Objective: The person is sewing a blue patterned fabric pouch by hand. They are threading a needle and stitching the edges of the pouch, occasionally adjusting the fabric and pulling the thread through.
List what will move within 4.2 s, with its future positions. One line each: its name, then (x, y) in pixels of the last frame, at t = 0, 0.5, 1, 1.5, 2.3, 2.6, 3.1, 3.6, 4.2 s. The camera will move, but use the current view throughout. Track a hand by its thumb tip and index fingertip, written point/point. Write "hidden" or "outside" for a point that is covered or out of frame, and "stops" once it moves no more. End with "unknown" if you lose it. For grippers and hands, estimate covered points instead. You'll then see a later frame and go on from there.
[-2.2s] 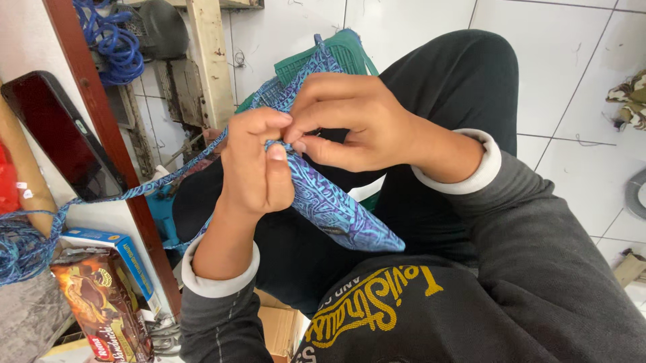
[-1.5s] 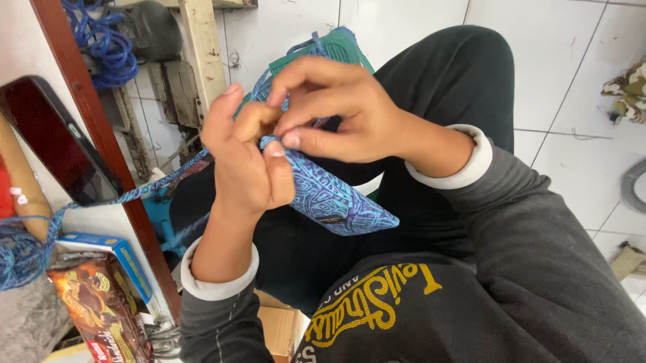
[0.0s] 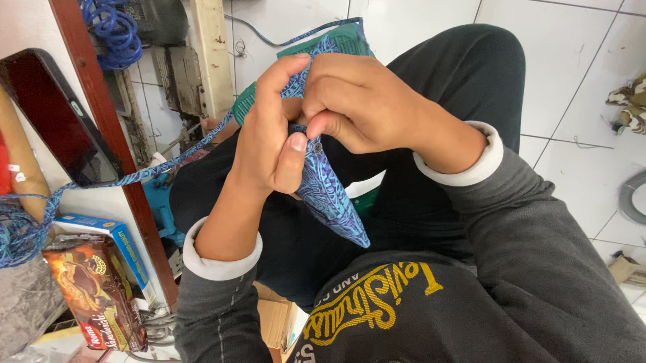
blue patterned fabric pouch: (325, 190) (325, 188) (323, 65) (294, 75) (281, 101) (291, 59) (277, 36) (268, 33) (285, 32)
blue patterned fabric strap: (293, 39) (307, 21) (308, 25) hidden hidden hidden hidden (283, 54) (214, 50)
left hand: (304, 132)/(291, 54) (320, 95)/(295, 22) (297, 92)/(293, 37) (275, 74)/(257, 45) (243, 50)/(234, 32) (308, 71)/(271, 36) (305, 73)/(294, 63) (257, 45)/(255, 50) (285, 67)/(272, 62)
right hand: (307, 141)/(320, 116) (303, 133)/(305, 104) (320, 46)/(343, 29) (336, 43)/(340, 54) (332, 44)/(320, 50) (315, 48)/(315, 51) (312, 70)/(308, 25) (305, 72)/(315, 56) (304, 75)/(315, 76)

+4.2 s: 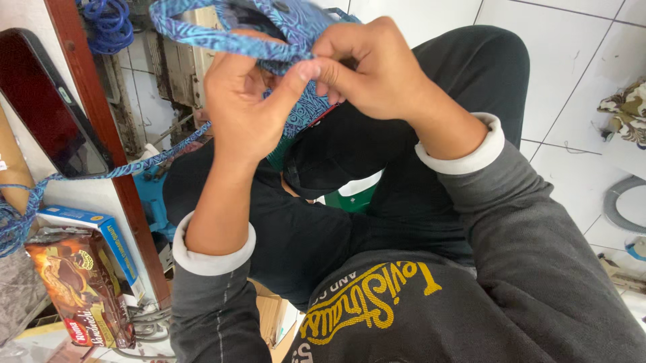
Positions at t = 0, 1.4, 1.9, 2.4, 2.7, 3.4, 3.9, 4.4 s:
blue patterned fabric pouch: (293, 25) (285, 29) (275, 34) (272, 34) (281, 33) (287, 38) (316, 54) (298, 45)
blue patterned fabric strap: (217, 40) (176, 36) (237, 38) (217, 29) (234, 30) (250, 43) (275, 48) (243, 40)
left hand: (291, 62)/(278, 56) (274, 56)/(253, 56) (270, 45)/(254, 43) (261, 42)/(253, 51) (263, 28)/(257, 39) (302, 59)/(289, 61) (331, 73)/(307, 70) (293, 52)/(276, 54)
right hand: (310, 71)/(320, 73) (300, 71)/(306, 73) (299, 73)/(306, 69) (305, 64)/(312, 67) (304, 67)/(313, 63) (314, 72)/(320, 63) (340, 34)/(336, 30) unknown

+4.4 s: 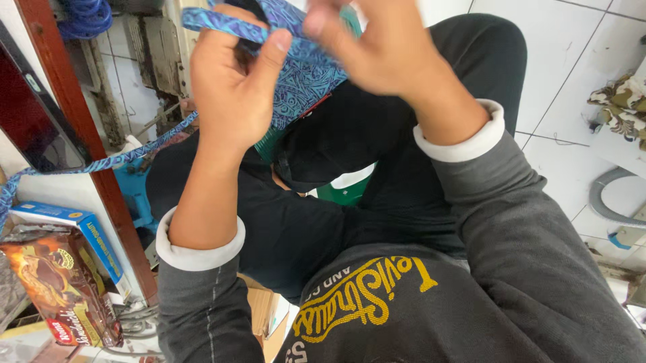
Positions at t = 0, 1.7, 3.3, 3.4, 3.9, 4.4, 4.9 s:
blue patterned fabric pouch: (288, 30) (178, 38) (163, 45) (163, 44) (150, 24) (170, 23) (260, 19)
blue patterned fabric strap: (227, 24) (32, 76) (172, 86) (176, 82) (174, 75) (186, 76) (259, 50)
left hand: (282, 38)/(264, 40) (76, 92)/(78, 89) (53, 85)/(66, 73) (53, 73)/(69, 68) (32, 50)/(57, 49) (47, 41)/(76, 30) (285, 48)/(268, 45)

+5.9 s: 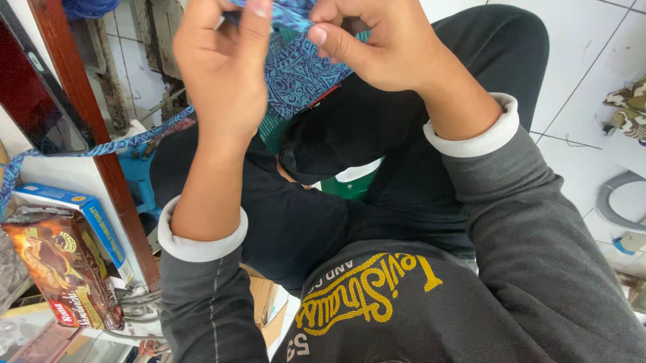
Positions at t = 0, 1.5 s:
blue patterned fabric pouch: (283, 10) (299, 14)
left hand: (264, 11)/(258, 20) outside/(266, 32)
right hand: (322, 36)/(324, 40) (328, 21)/(328, 24)

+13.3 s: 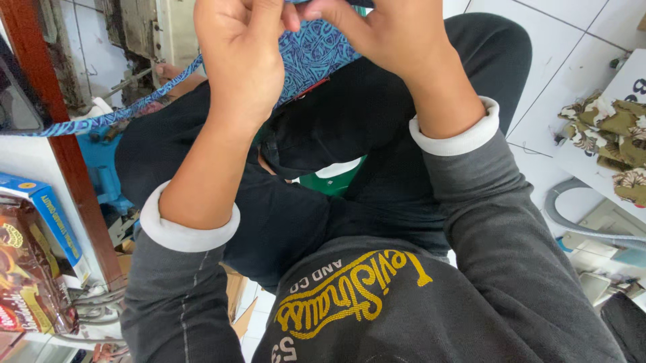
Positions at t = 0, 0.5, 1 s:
blue patterned fabric pouch: (303, 5) (308, 13) (319, 93)
left hand: outside/(287, 11) outside/(257, 4) (309, 40)/(319, 40)

